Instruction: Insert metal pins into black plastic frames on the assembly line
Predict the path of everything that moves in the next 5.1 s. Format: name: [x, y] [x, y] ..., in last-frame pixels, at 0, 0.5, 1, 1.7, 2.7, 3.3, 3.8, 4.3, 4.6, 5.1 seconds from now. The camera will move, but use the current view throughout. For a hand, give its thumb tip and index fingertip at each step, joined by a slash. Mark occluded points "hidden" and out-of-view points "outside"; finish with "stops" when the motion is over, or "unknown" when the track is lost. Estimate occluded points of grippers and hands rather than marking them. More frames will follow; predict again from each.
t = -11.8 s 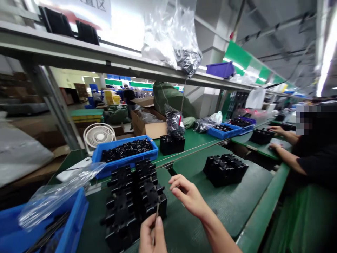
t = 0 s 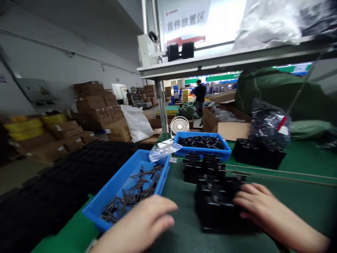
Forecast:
black plastic frame block: [224, 204] hidden hidden outside stops
black plastic frame block: [204, 167] [204, 167] [204, 167] [206, 178] [209, 185] stops
bunch of metal pins: hidden hidden hidden [196, 185] [213, 201] [204, 199] [197, 189] [196, 189] [197, 189] [202, 194]
left hand: [171, 217]/[176, 208] [147, 177]/[144, 178] [145, 163]/[146, 164] [199, 189]/[202, 186] [218, 200]/[219, 207] [210, 202]/[210, 205] [203, 191]/[205, 199] [202, 190]/[205, 196] [203, 191]/[205, 195] [207, 197]/[210, 196]

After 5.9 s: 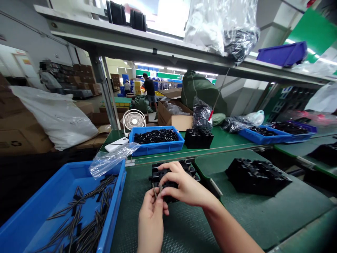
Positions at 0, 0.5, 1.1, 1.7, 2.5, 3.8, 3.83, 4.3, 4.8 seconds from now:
bunch of metal pins: [156, 192] [154, 190] [143, 191] [144, 192] [144, 184] [150, 191] [150, 192] [154, 194] [150, 194]
left hand: [161, 191]/[161, 190] [156, 191]/[157, 188] [146, 192]/[147, 188] [148, 192]/[148, 189] [151, 188]/[154, 190] [156, 190]/[159, 200] [156, 190]/[159, 201] [154, 190]/[164, 199] unknown
right hand: [163, 192]/[162, 188] [165, 186]/[162, 188] [162, 192]/[163, 193] [154, 207]/[154, 201] [164, 185]/[164, 185] [166, 188]/[162, 192] [166, 189]/[162, 192] [162, 186]/[166, 188] [164, 182]/[165, 185]

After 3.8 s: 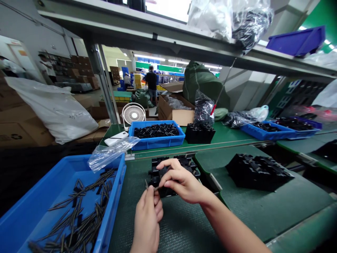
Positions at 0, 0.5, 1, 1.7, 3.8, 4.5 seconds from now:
bunch of metal pins: [149, 186] [153, 188] [150, 188] [145, 189] hidden [138, 188]
right hand: [165, 183]/[161, 187] [162, 180]/[165, 182] [164, 177]/[165, 180] [163, 166]/[159, 165] [155, 182]/[156, 183] [161, 155]/[160, 155]

